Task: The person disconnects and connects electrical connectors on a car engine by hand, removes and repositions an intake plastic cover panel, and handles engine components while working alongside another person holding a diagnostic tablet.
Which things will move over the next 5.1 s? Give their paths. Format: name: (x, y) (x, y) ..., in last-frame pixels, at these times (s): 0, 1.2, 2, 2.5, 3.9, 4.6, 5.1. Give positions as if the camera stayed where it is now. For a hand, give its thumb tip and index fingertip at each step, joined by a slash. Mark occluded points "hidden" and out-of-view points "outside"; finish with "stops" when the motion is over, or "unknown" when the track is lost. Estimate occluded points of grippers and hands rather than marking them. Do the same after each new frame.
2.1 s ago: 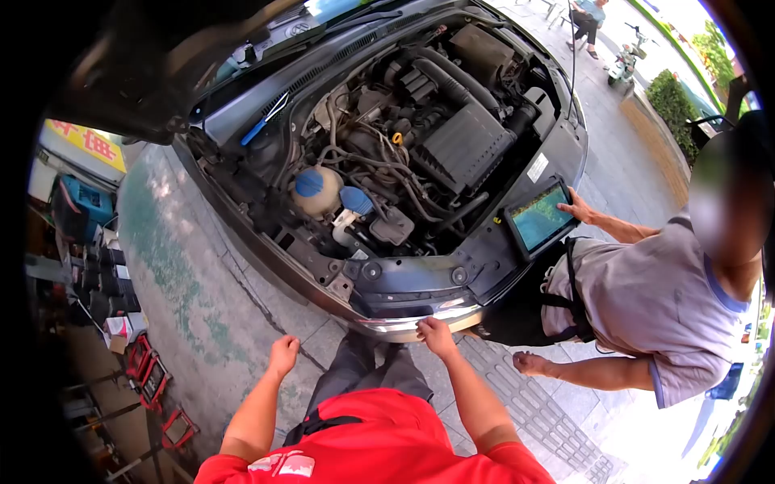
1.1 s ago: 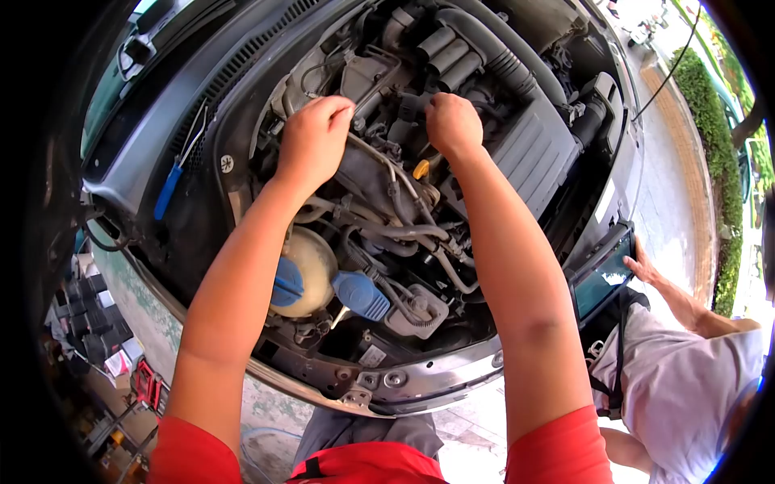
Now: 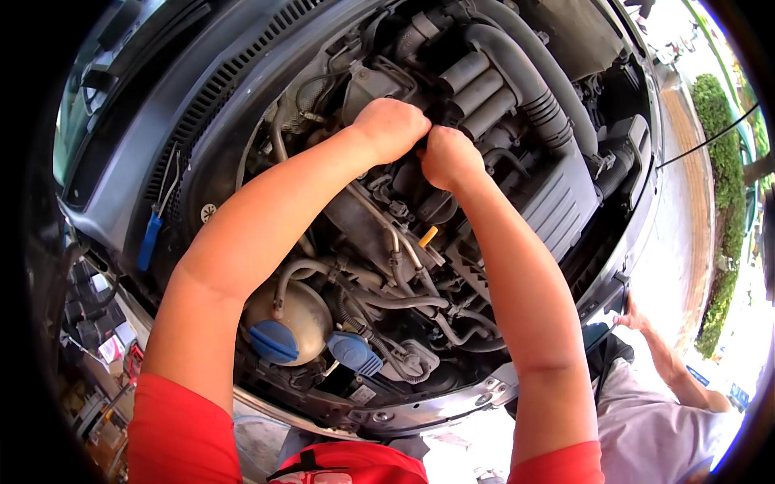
left hand: (410, 133)/(410, 133) (410, 133)/(410, 134) (410, 146)/(427, 132) (417, 149)/(429, 138) (400, 143)/(407, 129) (408, 144)/(416, 131) (405, 137)/(411, 123)
right hand: (426, 156)/(433, 150) (427, 158)/(427, 149) (464, 302)/(471, 282) (463, 249)/(471, 227) (420, 155)/(433, 150) (422, 144)/(427, 140) (423, 148)/(431, 140)

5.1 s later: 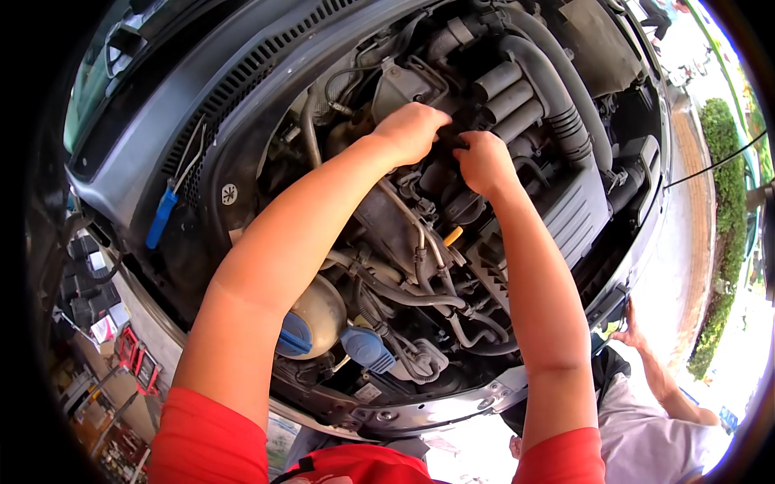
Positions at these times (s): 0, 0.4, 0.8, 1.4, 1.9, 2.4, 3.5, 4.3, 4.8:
black electrical connector: (449, 139) (444, 137) (442, 138) (444, 135) (425, 137) (422, 134) (462, 132) (450, 156) (450, 156)
left hand: (436, 137)/(443, 124) (428, 133)/(432, 115) (433, 137)/(437, 121) (442, 139)/(452, 130) (426, 139)/(431, 135) (421, 139)/(437, 122) (449, 144)/(453, 137) outside (367, 482)/(369, 479)
right hand: (453, 149)/(460, 143) (452, 153)/(454, 141) (467, 141)/(459, 139) (450, 159)/(455, 152) (444, 154)/(442, 146) (439, 155)/(439, 148) (520, 365)/(526, 355) (440, 459)/(444, 451) (413, 483)/(416, 475)

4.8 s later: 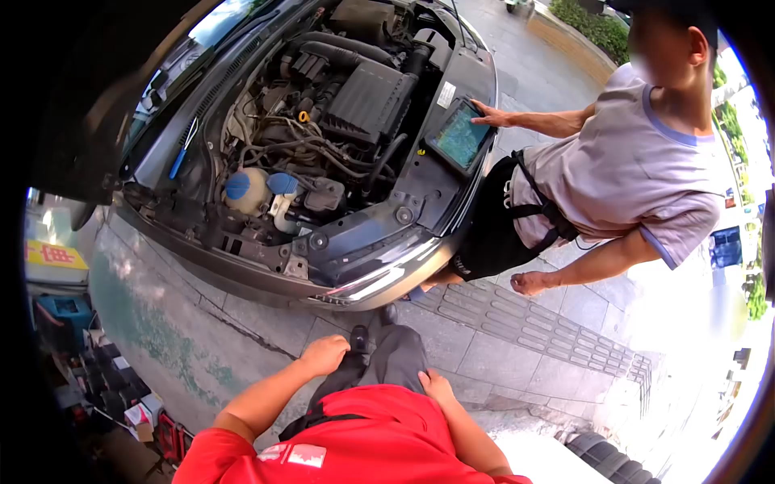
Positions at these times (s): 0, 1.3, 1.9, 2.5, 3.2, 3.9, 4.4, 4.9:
left hand: (344, 352)/(346, 350) (491, 320)/(485, 321) (554, 264)/(551, 265) (558, 199)/(555, 202) (527, 115)/(526, 120) (453, 51)/(438, 57) unknown
right hand: (420, 372)/(427, 371) (580, 333)/(576, 335) (612, 229)/(609, 233) (593, 150)/(590, 155) (537, 72)/(535, 76) (443, 11)/(438, 8) (444, 15)/(436, 12) (454, 21)/(446, 18)

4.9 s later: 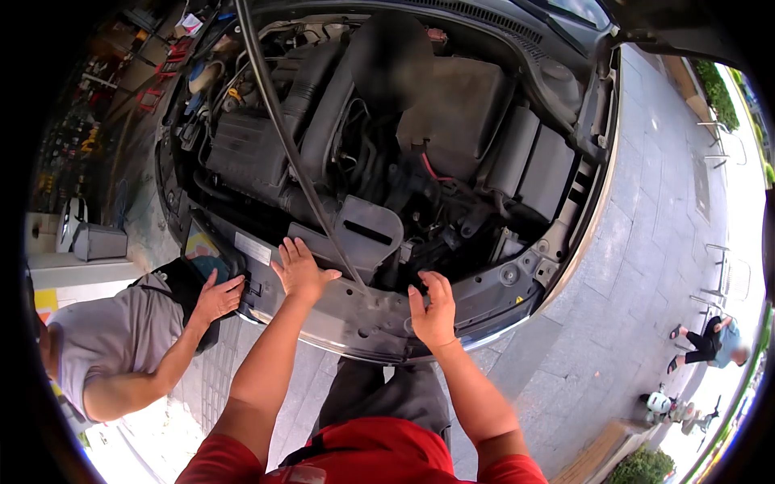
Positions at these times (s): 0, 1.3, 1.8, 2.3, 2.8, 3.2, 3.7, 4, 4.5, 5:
right hand: (413, 290)/(422, 274) (353, 379)/(352, 373) (415, 336)/(426, 329) (498, 282)/(500, 294) (498, 281)/(499, 294) (490, 292)/(534, 277) (475, 302)/(529, 276) (460, 300)/(518, 271) (459, 302)/(517, 272) unknown

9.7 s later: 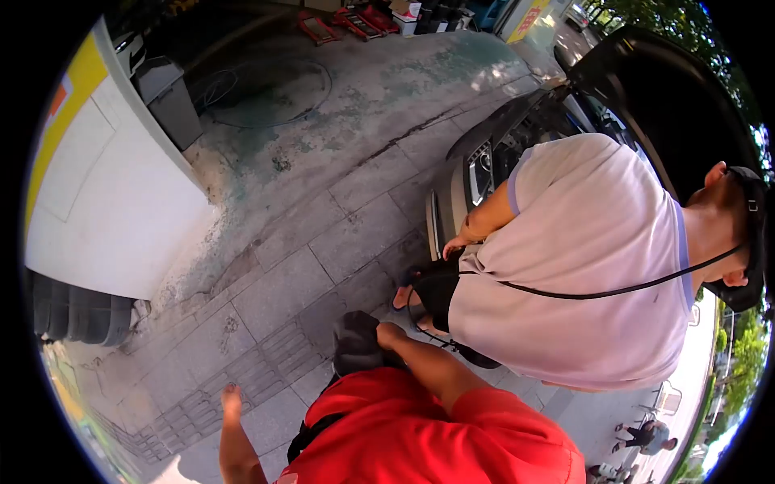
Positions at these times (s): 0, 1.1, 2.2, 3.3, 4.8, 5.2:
left hand: (241, 387)/(240, 390) (276, 141)/(280, 139) (526, 123)/(526, 125) (528, 137)/(532, 140) (426, 146)/(428, 145) (431, 126)/(428, 125)
right hand: (379, 339)/(382, 337) (380, 224)/(380, 231) (529, 179)/(525, 180) (539, 193)/(540, 196) (533, 177)/(537, 195) (534, 180)/(539, 196)

